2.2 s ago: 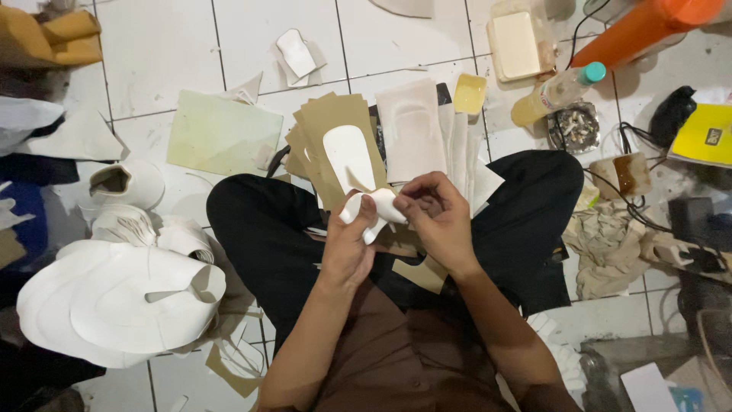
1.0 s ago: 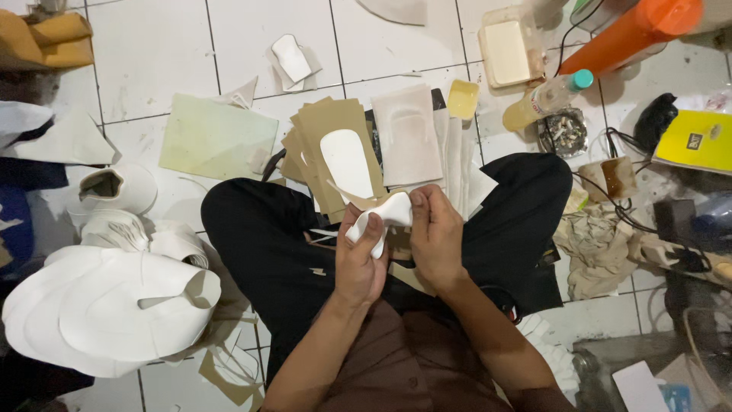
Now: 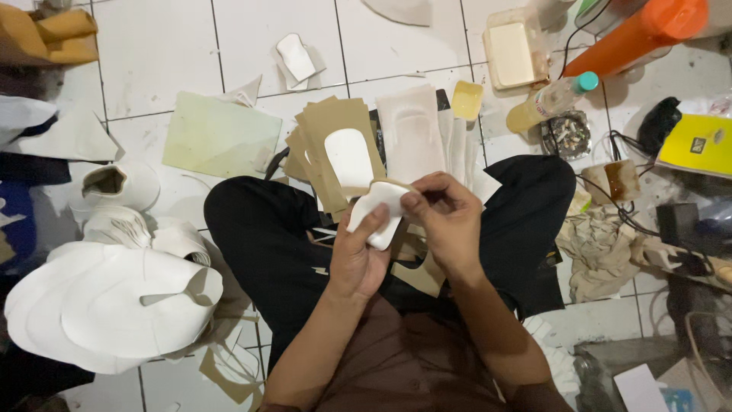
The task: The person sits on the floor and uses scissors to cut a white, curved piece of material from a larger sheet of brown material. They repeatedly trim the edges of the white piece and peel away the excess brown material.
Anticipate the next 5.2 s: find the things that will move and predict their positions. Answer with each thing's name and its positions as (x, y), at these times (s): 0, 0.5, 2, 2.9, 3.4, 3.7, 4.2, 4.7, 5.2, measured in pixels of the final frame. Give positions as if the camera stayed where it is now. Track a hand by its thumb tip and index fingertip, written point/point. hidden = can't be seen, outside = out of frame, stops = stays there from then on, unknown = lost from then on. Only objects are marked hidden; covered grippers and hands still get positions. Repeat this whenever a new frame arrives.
white shoe tongue piece with trimmed brown backing: (381, 209) (389, 222) (393, 193) (421, 225) (424, 258) (429, 258) (398, 235) (391, 235) (392, 224)
left hand: (388, 202)/(380, 193) (390, 219)/(324, 173) (349, 183)/(373, 177) (396, 201)/(394, 208) (410, 246)/(412, 213) (407, 239)/(415, 208) (399, 228)/(395, 213) (391, 216)/(390, 214) (374, 194)/(376, 195)
right hand: (401, 193)/(413, 188) (406, 204)/(422, 200) (389, 213)/(435, 177) (436, 235)/(425, 225) (425, 289)/(403, 258) (425, 283)/(424, 272) (397, 228)/(407, 211) (400, 215)/(405, 207) (399, 199)/(408, 176)

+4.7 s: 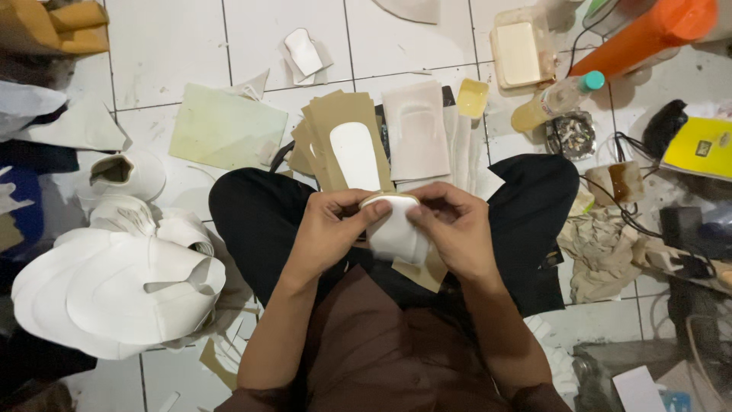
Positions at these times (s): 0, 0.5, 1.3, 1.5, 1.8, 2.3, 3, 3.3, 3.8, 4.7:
white shoe tongue piece with trimmed brown backing: (395, 225) (396, 215) (355, 214) (372, 231) (341, 191) (264, 25) outside (307, 24) outside (295, 15)
left hand: (395, 205)/(394, 204) (379, 183)/(381, 185) (376, 189)/(375, 188) (378, 190)/(378, 193) (383, 178)/(383, 175) (362, 142)/(365, 148) (377, 162)/(372, 153) (365, 155)/(364, 154) (360, 137)/(364, 138) (364, 146)/(353, 135)
right hand: (403, 207)/(409, 199) (403, 190)/(413, 168) (407, 176)/(410, 181) (417, 177)/(419, 187) (400, 178)/(402, 180) (382, 131)/(386, 147) (379, 158)/(393, 141) (383, 149)/(393, 142) (393, 129)/(393, 134) (373, 143)/(385, 116)

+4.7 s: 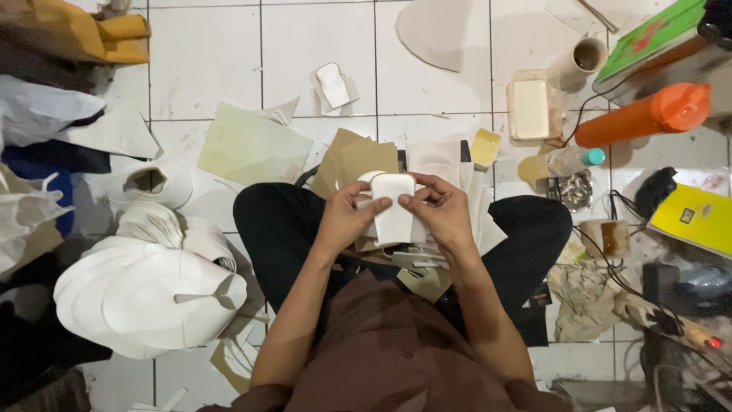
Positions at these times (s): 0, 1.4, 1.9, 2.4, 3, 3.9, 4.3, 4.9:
white shoe tongue piece with trimmed brown backing: (393, 207) (341, 103) stops
white curved piece on brown sheet: (368, 174) (376, 203) (407, 164) (364, 129) (400, 137) (405, 147) (409, 153) (363, 219)
large black scissors: hidden (467, 314) (522, 230) (478, 224) (430, 265) (435, 266) (435, 272) (476, 267)
left hand: (392, 203)/(381, 189) (378, 184)/(350, 154) (347, 176)/(356, 157) (353, 174)/(329, 141) (394, 188)/(377, 160) (402, 195)/(389, 171) (403, 197)/(384, 165) (373, 204)/(377, 190)
right hand: (399, 200)/(411, 174) (472, 333)/(472, 309) (490, 278)/(474, 230) (454, 266)/(452, 226) (430, 316)/(424, 279) (433, 313)/(433, 289) (433, 316)/(432, 293) (459, 311)/(460, 290)

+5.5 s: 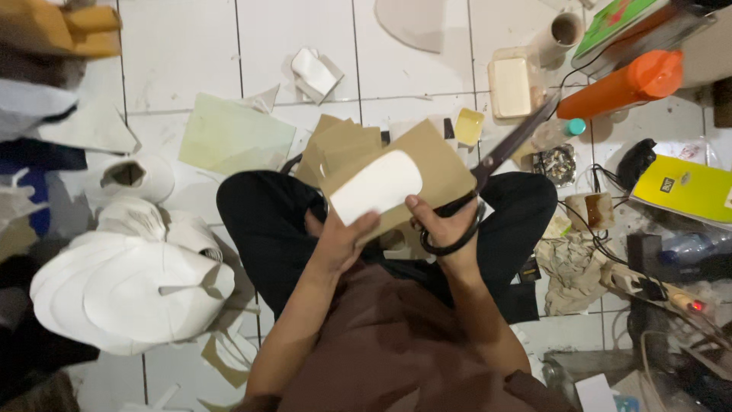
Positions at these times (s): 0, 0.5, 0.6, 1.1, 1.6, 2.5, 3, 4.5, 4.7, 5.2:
white curved piece on brown sheet: (379, 187) (352, 151) (360, 157) (366, 158) (371, 159) (380, 231) (381, 209) (376, 206) (372, 207) (379, 222)
large black scissors: (480, 177) (419, 256) (418, 257) (411, 254) (414, 254) (440, 209) (458, 170) (419, 242) (416, 241) (422, 243)
left hand: (378, 212)/(365, 173) (365, 176)/(342, 136) (374, 183)/(347, 136) (382, 185)/(357, 132) (385, 186)/(362, 134) (391, 265)/(389, 237) (397, 224)/(391, 197) (403, 202)/(391, 187) (375, 175)/(366, 170) (382, 200)/(376, 197)
right hand: (406, 197)/(432, 181) (413, 290)/(412, 268) (412, 298)/(414, 270) (407, 300)/(414, 273) (407, 292)/(417, 274) (398, 252)/(427, 225) (412, 198)/(419, 193) (399, 268)/(392, 240) (427, 291)/(392, 269) (447, 299)/(416, 282)

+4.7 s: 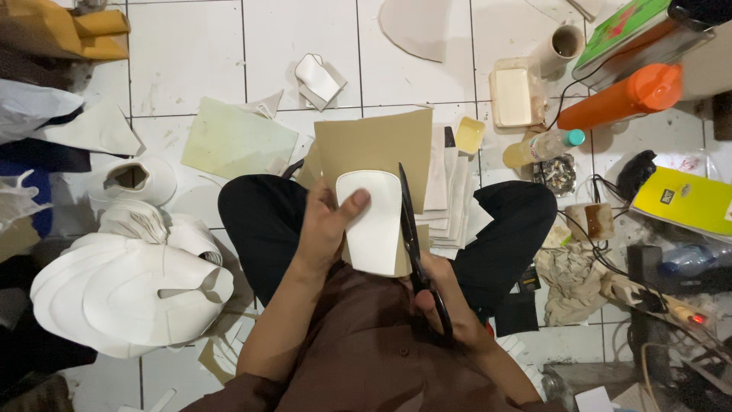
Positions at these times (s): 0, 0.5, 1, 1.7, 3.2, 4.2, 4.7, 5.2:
white curved piece on brown sheet: (371, 215) (377, 230) (362, 238) (369, 201) (355, 242) (358, 254) (381, 202) (385, 212)
large black scissors: (414, 250) (419, 252) (423, 267) (419, 256) (419, 281) (440, 298) (430, 288) (430, 288)
left hand: (374, 183)/(365, 178) (380, 208)/(375, 204) (381, 219)/(381, 211) (355, 193)/(337, 176) (362, 235)/(343, 210) (360, 249)/(361, 222) (378, 181)/(397, 180) (414, 277)/(373, 185)
right hand: (424, 299)/(389, 277) (443, 308)/(413, 290) (445, 319)/(431, 306) (425, 309)/(407, 284) (459, 331)/(434, 322) (460, 337)/(443, 324) (401, 294)/(430, 216) (386, 241)/(389, 236)

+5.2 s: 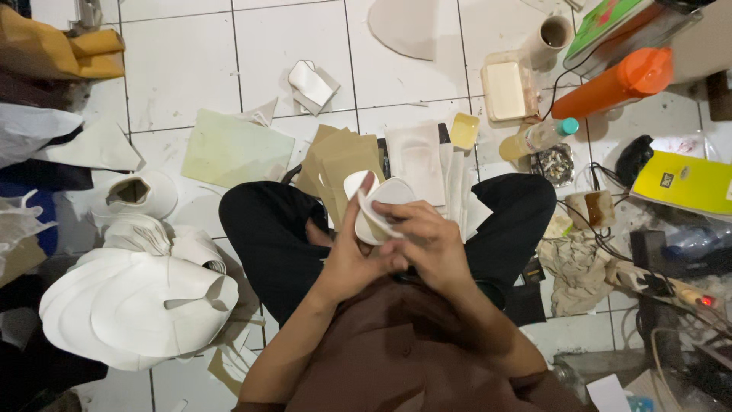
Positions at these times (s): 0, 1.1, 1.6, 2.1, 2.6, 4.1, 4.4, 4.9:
white curved piece on brown sheet: (381, 209) (395, 207) (381, 212) (392, 235) (369, 191) (369, 202) stops
left hand: (413, 272)/(367, 185) (331, 198)/(405, 193) (375, 199)/(386, 199) (386, 235)/(395, 240) (372, 182)/(367, 173) (388, 194)/(373, 201) (398, 188)/(384, 199) (378, 194)/(376, 199)
right hand: (383, 238)/(386, 233) (416, 188)/(425, 193) (409, 177)/(410, 186) (385, 181)/(386, 184) (396, 189)/(404, 177) (400, 181)/(394, 185) (408, 176)/(399, 180) (387, 197)/(401, 172)

